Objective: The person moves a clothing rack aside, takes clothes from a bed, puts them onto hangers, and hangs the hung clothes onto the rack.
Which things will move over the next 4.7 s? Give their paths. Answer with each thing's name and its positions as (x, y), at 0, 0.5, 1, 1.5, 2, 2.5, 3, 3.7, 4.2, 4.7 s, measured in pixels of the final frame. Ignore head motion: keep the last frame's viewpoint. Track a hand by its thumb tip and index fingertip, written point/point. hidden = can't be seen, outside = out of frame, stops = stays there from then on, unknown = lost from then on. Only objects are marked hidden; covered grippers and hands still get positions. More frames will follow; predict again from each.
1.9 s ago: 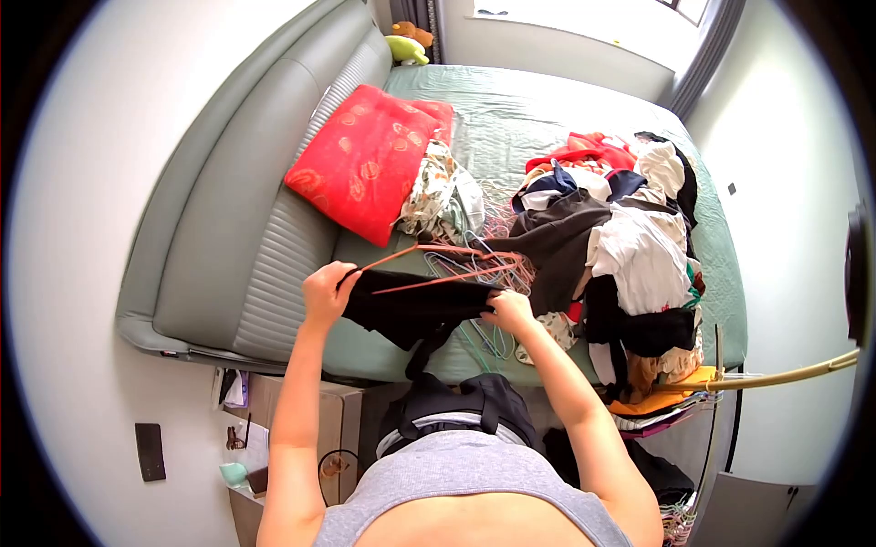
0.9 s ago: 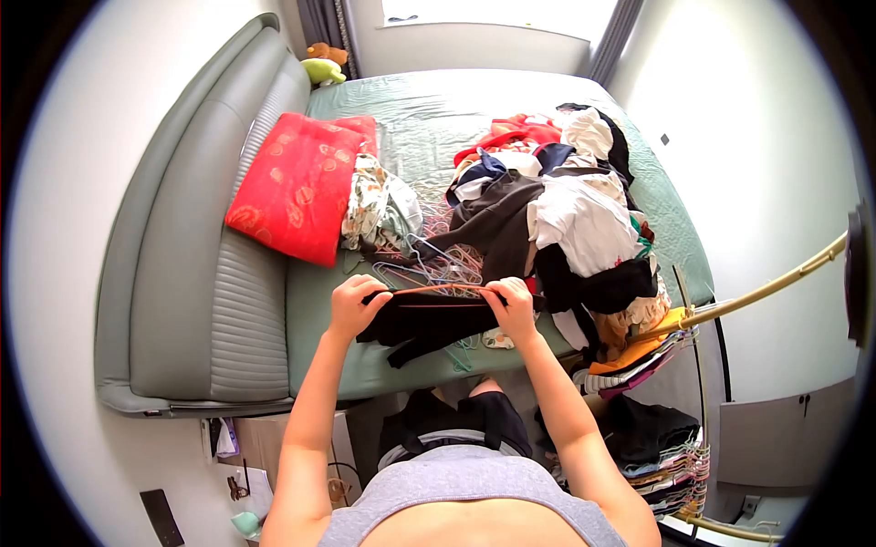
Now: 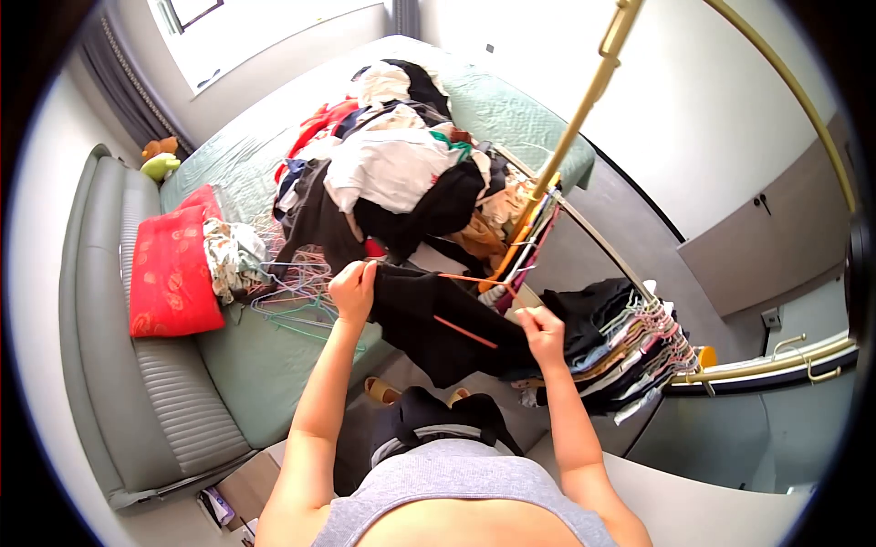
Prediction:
black long-sleeved top: (445, 331) (525, 353) (549, 304) (556, 259) (547, 254) hidden hidden hidden hidden hidden
salmon-pink hanger: (463, 301) (534, 352) (574, 281) (579, 245) (558, 234) hidden hidden hidden hidden hidden
small black top: (427, 213) (427, 213) (427, 213) (427, 213) (427, 213) (427, 213) (455, 205) (376, 222) (394, 245) (344, 276)
left hand: (372, 261)/(362, 277) (490, 298)/(480, 302) (549, 282)/(539, 284) (546, 253)/(536, 255) (544, 244)/(535, 247) (473, 232)/(469, 232) (434, 209)/(426, 206) (352, 211)/(353, 206) (344, 237)/(355, 223) (273, 286)/(280, 267)
right hand: (522, 314)/(523, 312) (544, 374)/(544, 375) (580, 303)/(576, 304) (572, 262)/(571, 264) (551, 248)/(546, 254) (524, 248)/(527, 235) (467, 246)/(470, 239) (380, 207)/(377, 195) (438, 231)/(442, 227) (399, 229)/(402, 225)

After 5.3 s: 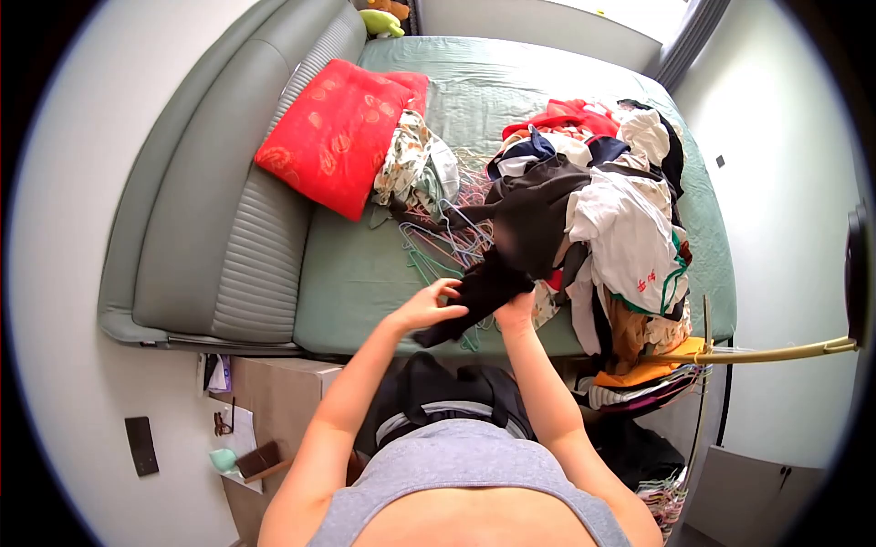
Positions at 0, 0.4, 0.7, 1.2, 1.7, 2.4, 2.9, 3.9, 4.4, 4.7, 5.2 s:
small black top: (479, 293) (442, 258) (411, 283) (437, 297) (435, 295) (428, 286) (414, 279) (422, 285) (441, 292) (434, 293) (426, 282)
left hand: (462, 311)/(460, 285) (442, 279)/(434, 283) (425, 299)/(429, 293) (425, 292)/(425, 287) (428, 279)/(432, 286) (379, 276)/(378, 267) (384, 269)/(383, 263) (380, 292)/(387, 273) (418, 297)/(409, 294) (400, 298)/(402, 293) (407, 289)/(408, 294)
right hand: (524, 269)/(502, 253) (460, 272)/(450, 275) (437, 278)/(430, 281) (445, 279)/(438, 282) (451, 288)/(448, 290) (469, 277)/(469, 270) (449, 286)/(447, 288) (473, 268)/(468, 272) (463, 265)/(458, 269) (467, 309)/(469, 296) (453, 274)/(448, 271)

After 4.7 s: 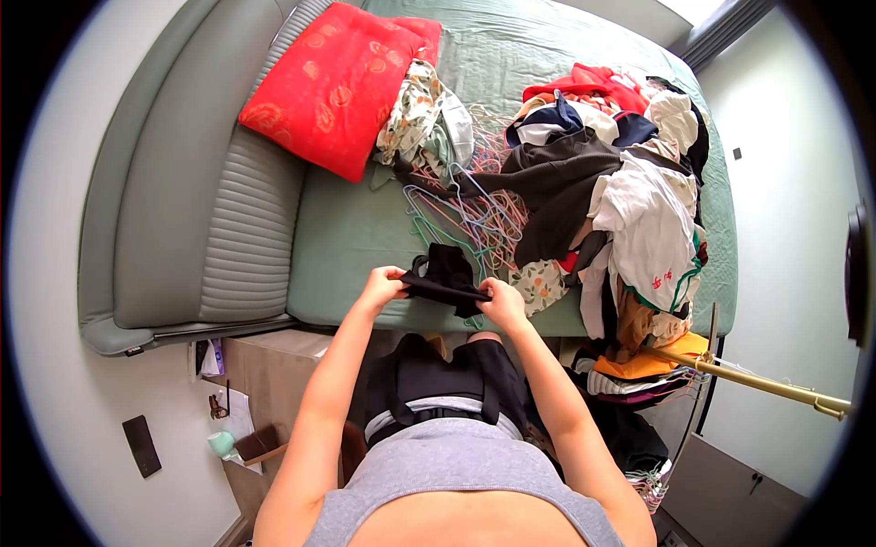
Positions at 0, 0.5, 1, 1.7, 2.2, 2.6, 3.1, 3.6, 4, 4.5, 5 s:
small black top: (445, 280) (435, 264) (423, 252) (424, 251) (445, 254) (457, 271) (481, 299) (597, 398) (629, 442) (635, 473) (623, 461)
light blue hanger: (461, 205) (461, 205) (463, 195) (441, 242) (484, 253) (511, 241) (529, 268) (615, 380) (644, 441) (650, 475) (634, 468)
left hand: (407, 283)/(409, 277) (414, 273)/(415, 276) (387, 258)/(396, 263) (381, 226)/(385, 232) (448, 264)/(444, 234) (455, 250)/(448, 237) (459, 270)/(448, 261) (564, 363)/(560, 352) (625, 414)/(620, 406) (656, 424)/(656, 417) (653, 431)/(653, 428)
right hand: (482, 301)/(484, 287) (466, 255)/(460, 250) (482, 216)/(480, 211) (489, 250)/(484, 241) (519, 259)/(521, 252) (525, 282)/(535, 276) (525, 321)/(536, 320) (617, 436)/(631, 419) (648, 455)/(653, 453) (644, 485)/(647, 482) (627, 472)/(626, 470)

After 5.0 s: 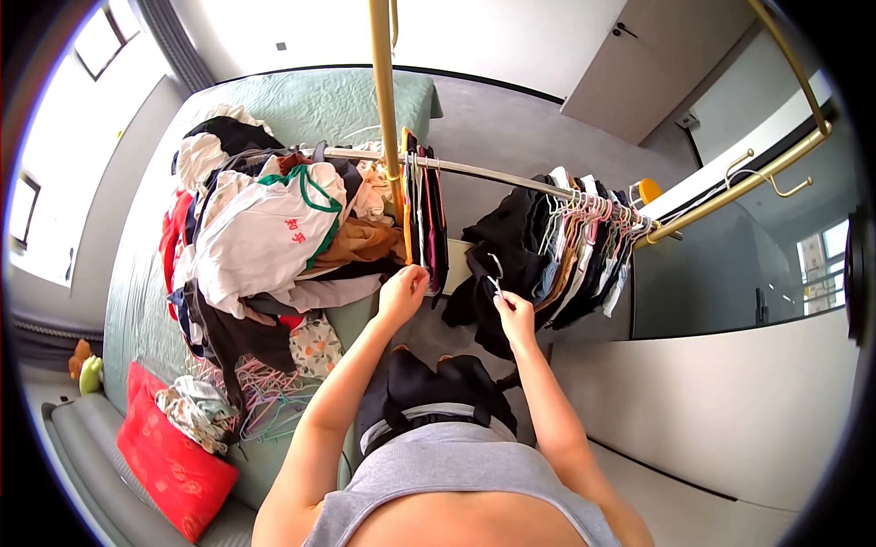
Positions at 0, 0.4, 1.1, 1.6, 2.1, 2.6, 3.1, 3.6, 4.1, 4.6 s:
small black top: (479, 304) (459, 274) (447, 232) hidden hidden hidden hidden hidden hidden hidden
light blue hanger: (495, 283) (475, 238) (445, 191) hidden hidden hidden hidden hidden hidden hidden
white T-shirt with green trim: (266, 232) (266, 232) (266, 232) (266, 232) (264, 237) (261, 286) (289, 313) (299, 326) (301, 400) (302, 469)
left hand: (427, 278)/(423, 277) (426, 267)/(421, 265) (406, 233)/(403, 234) (254, 288)/(258, 303) (224, 289)/(226, 296) (218, 375)/(218, 376) (255, 353)/(252, 349) (257, 342)/(252, 337) (276, 440)/(259, 442) (286, 500)/(285, 497)
right hand: (496, 297)/(497, 294) (470, 246)/(469, 242) (444, 204)/(444, 199) (407, 248)/(402, 232) (332, 301)/(328, 291) (306, 258)/(291, 266) (287, 307)/(285, 298) (296, 301)/(299, 301) (284, 373)/(285, 378) (285, 433)/(287, 437)

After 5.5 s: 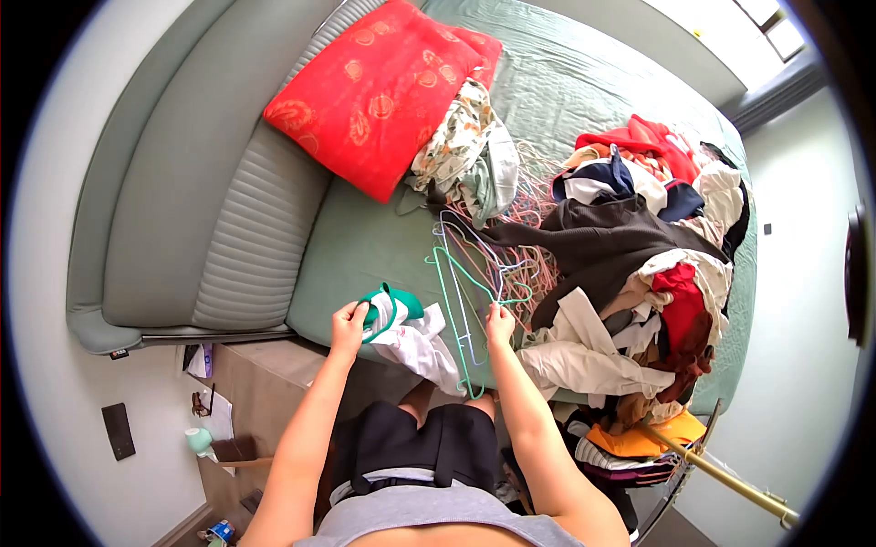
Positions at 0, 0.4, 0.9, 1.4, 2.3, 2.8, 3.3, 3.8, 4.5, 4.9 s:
white T-shirt with green trim: (407, 334) (422, 344) (440, 382) (549, 453) outside (634, 527) (642, 523) (631, 520) (583, 546) (616, 546)
mint green hanger: (472, 298) (511, 307) (498, 382) (580, 470) outside (664, 522) (664, 508) (637, 532) outside (635, 543)
left hand: (365, 303)/(370, 310) (386, 293)/(387, 296) (433, 307)/(432, 297) (569, 421)/(577, 413) outside/(639, 542) (669, 505)/(672, 500) (670, 491)/(675, 485) (668, 478)/(668, 477) (627, 503)/(629, 502) (627, 519)/(627, 519)
right hand: (493, 301)/(488, 308) (526, 331)/(530, 327) (524, 400)/(524, 394) (599, 483)/(602, 477) outside (599, 544)/(602, 545) outside (626, 537)/(623, 540) outside (628, 544)/(628, 537)

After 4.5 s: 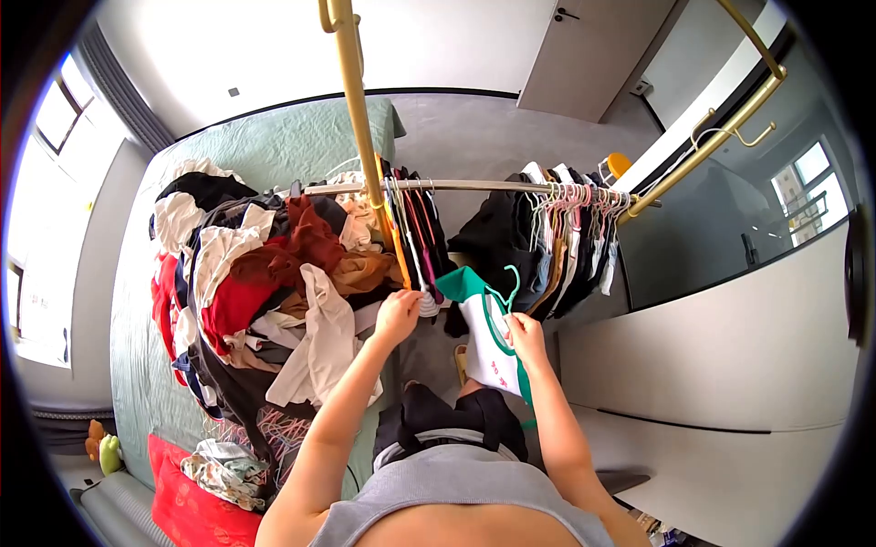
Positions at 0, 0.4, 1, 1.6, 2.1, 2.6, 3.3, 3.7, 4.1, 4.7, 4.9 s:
white T-shirt with green trim: (490, 335) (496, 269) (442, 256) (435, 238) (411, 250) stops
mint green hanger: (501, 304) (494, 231) (439, 214) (425, 210) (404, 205) (404, 205) hidden hidden hidden hidden hidden
off-white garment: (323, 342) (323, 342) (323, 342) (323, 342) (323, 342) (315, 347) (310, 353) (316, 354) (300, 385) (287, 417) (289, 435)
left hand: (419, 302)/(421, 295) (455, 271)/(458, 266) (436, 258)/(437, 254) (424, 266)/(424, 263) (361, 338)/(351, 335) (333, 347)/(326, 341) (295, 393)/(282, 395) (322, 394)/(313, 404) (259, 442)/(262, 443) (294, 453)/(271, 455) (288, 459)/(275, 453)
right hand: (507, 316)/(502, 321) (499, 239)/(490, 242) (440, 219)/(434, 222) (424, 222)/(424, 228) (409, 254)/(416, 236) (365, 336)/(372, 330) (303, 317)/(294, 317) (302, 292)/(284, 309) (281, 303)/(284, 310) (255, 403)/(253, 428) (246, 424)/(242, 445)

